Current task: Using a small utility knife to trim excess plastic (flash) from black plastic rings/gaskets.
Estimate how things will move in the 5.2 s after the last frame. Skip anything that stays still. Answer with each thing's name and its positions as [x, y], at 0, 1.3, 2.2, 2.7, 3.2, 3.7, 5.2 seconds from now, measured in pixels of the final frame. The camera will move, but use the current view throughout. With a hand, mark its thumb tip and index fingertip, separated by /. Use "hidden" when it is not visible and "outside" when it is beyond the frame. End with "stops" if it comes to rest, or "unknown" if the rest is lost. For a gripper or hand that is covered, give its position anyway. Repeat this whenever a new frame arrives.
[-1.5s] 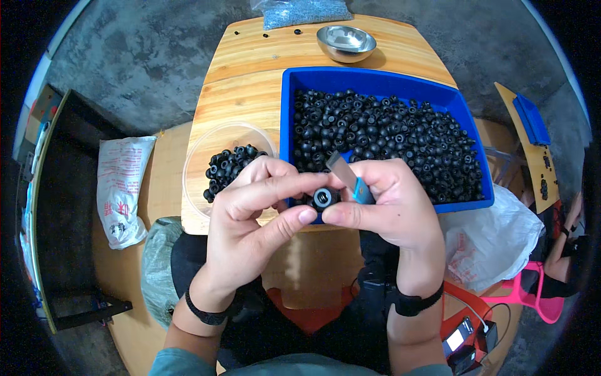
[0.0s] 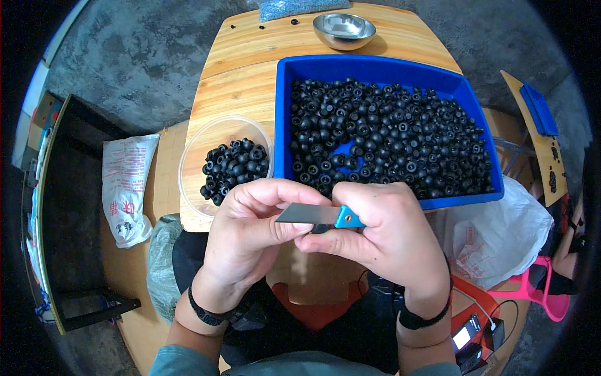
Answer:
utility knife with turquoise handle: [346, 217] [344, 156] [344, 220] [335, 223] [332, 226] [403, 145] [345, 218]
left hand: [301, 223]/[316, 196] [265, 200]/[261, 185] [283, 222]/[302, 198] [287, 234]/[303, 202] [284, 229]/[303, 198] [237, 168]/[238, 158] [302, 226]/[319, 207]
right hand: [301, 247]/[353, 227] [340, 172]/[355, 168] [297, 268]/[332, 238] [286, 259]/[332, 233] [286, 252]/[335, 230] [379, 152]/[400, 162] [302, 254]/[340, 230]

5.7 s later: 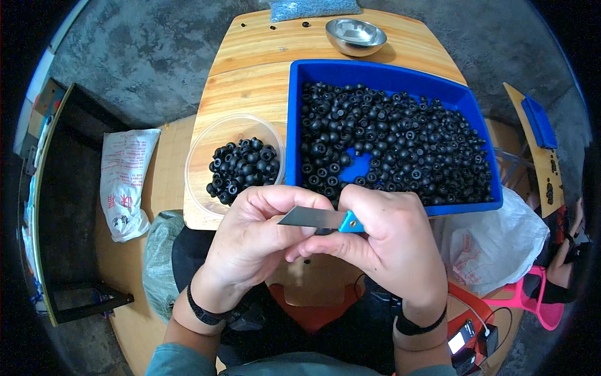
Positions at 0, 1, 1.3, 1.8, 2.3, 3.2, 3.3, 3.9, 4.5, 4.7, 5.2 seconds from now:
utility knife with turquoise handle: [349, 222] [391, 154] [352, 172] [371, 207] [356, 220] [367, 212] [362, 210] [345, 170] [342, 174] [341, 173] [356, 206]
left hand: [310, 222]/[329, 205] [244, 166]/[246, 153] [258, 177]/[257, 162] [314, 224]/[329, 194] [309, 223]/[329, 195] [307, 214]/[325, 195] [306, 211]/[323, 194] [252, 169]/[251, 159] [279, 183]/[279, 175] [286, 185]/[286, 178] [315, 212]/[319, 184]
right hand: [303, 246]/[353, 229] [369, 159]/[381, 164] [345, 188]/[360, 181] [318, 244]/[355, 219] [309, 253]/[361, 225] [321, 236]/[349, 220] [317, 236]/[345, 220] [336, 190]/[352, 185] [335, 199]/[344, 189] [334, 200]/[345, 188] [325, 222]/[338, 196]

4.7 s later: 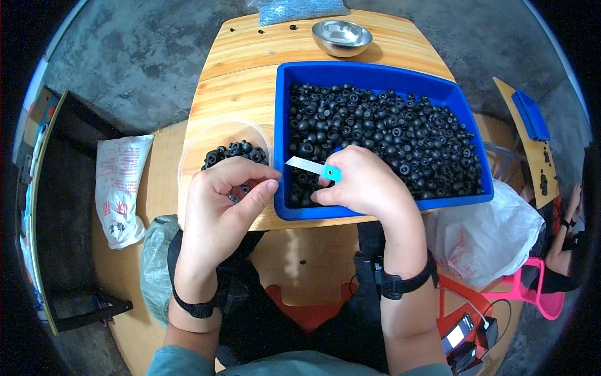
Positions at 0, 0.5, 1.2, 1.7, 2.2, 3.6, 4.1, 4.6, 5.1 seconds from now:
utility knife with turquoise handle: [330, 172] [341, 201] [336, 211] [335, 210] [334, 212] [341, 203] [341, 164] [343, 173] [341, 215]
black plastic ring: hidden hidden hidden hidden hidden hidden hidden [315, 200] [309, 227]
left hand: [275, 185]/[274, 177] [302, 208]/[305, 182] [290, 218]/[306, 193] [292, 213]/[304, 190] [289, 212]/[303, 190] [284, 205]/[302, 190] [231, 161]/[232, 152] [312, 221]/[312, 186] [297, 228]/[308, 197]
right hand: [324, 198]/[334, 187] [312, 218]/[323, 192] [294, 245]/[339, 219] [293, 239]/[344, 218] [292, 239]/[340, 221] [303, 228]/[317, 217] [332, 182]/[349, 174] [325, 192]/[312, 192] [297, 252]/[335, 221]

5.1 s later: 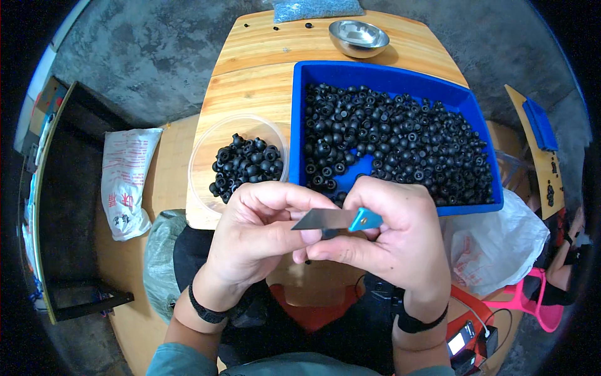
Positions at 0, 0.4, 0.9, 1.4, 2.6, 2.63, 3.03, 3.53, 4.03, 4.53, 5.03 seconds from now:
utility knife with turquoise handle: [361, 220] [356, 223] [351, 225] [362, 168] [378, 183] [377, 183] [371, 201] [360, 212] [359, 212] [351, 214] [421, 161]
black plastic ring: [329, 231] [328, 234] [324, 217] hidden hidden hidden hidden hidden hidden hidden hidden
black plastic ring: hidden hidden hidden hidden [333, 206] [332, 206] [328, 212] [333, 220] [332, 220] [314, 205] [297, 191]
left hand: [316, 232]/[329, 200] [315, 236]/[331, 203] [307, 223]/[327, 202] [245, 167]/[248, 147] [323, 220]/[338, 188] [324, 220]/[339, 190] [323, 221]/[341, 194] [321, 226]/[342, 194] [325, 221]/[338, 199] [318, 216]/[336, 198] [297, 197]/[306, 174]
right hand: [314, 256]/[354, 226] [310, 259]/[356, 230] [311, 248]/[355, 228] [342, 180]/[358, 178] [330, 226]/[329, 190] [330, 227]/[332, 191] [327, 245]/[361, 213] [319, 242]/[366, 218] [317, 242]/[363, 218] [313, 233]/[356, 216] [388, 155]/[405, 166]

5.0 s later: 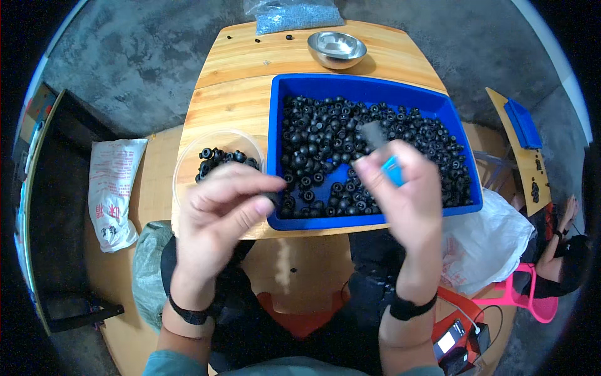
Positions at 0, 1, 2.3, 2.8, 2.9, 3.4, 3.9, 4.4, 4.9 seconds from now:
utility knife with turquoise handle: [391, 166] [334, 195] [323, 226] [353, 188] [404, 161] [372, 161] [356, 196] [334, 221] [331, 221]
black plastic ring: hidden [304, 215] hidden [286, 216] [258, 197] hidden hidden hidden hidden
black plastic ring: hidden hidden hidden hidden hidden hidden [312, 209] [305, 229] [304, 229]
left hand: [270, 206]/[277, 184] [314, 233]/[314, 204] [286, 224]/[304, 203] [277, 217]/[288, 196] [254, 203]/[260, 178] [242, 179]/[245, 167] [304, 221]/[312, 192] [292, 229]/[309, 203] [291, 233]/[304, 208]
right hand: [357, 162]/[375, 172] [306, 211]/[305, 211] [286, 250]/[331, 233] [316, 191]/[334, 194] [374, 154]/[380, 165] [366, 174]/[373, 162] [313, 223]/[326, 206] [291, 249]/[331, 226] [291, 246]/[329, 224]

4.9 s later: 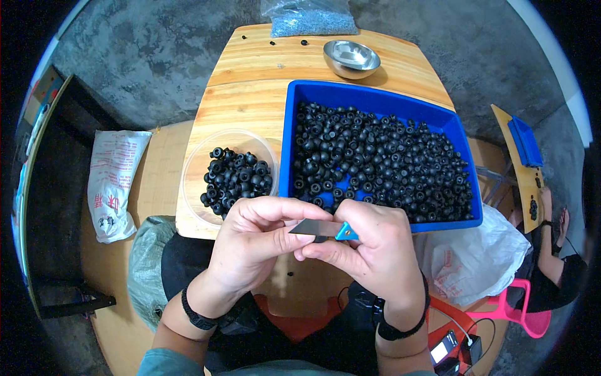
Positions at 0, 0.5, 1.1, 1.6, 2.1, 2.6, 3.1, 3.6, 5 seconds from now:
utility knife with turquoise handle: [345, 231] [358, 230] [386, 177] [364, 174] [366, 172] [361, 172] [360, 211] [361, 234] [358, 239]
black plastic ring: hidden hidden hidden hidden hidden hidden [325, 220] [326, 238] [313, 233]
left hand: [307, 241]/[320, 218] [310, 233]/[323, 224] [252, 181]/[254, 168] [287, 200]/[285, 189] [277, 191]/[265, 144] [300, 211]/[304, 186] [318, 227]/[321, 210] [311, 237]/[325, 225] [301, 233]/[317, 216]
right hand: [305, 253]/[342, 234] [315, 249]/[340, 236] [372, 186]/[384, 181] [355, 182]/[371, 184] [356, 181]/[373, 180] [352, 181]/[361, 172] [327, 235]/[324, 213] [316, 252]/[347, 225] [340, 249]/[344, 211]

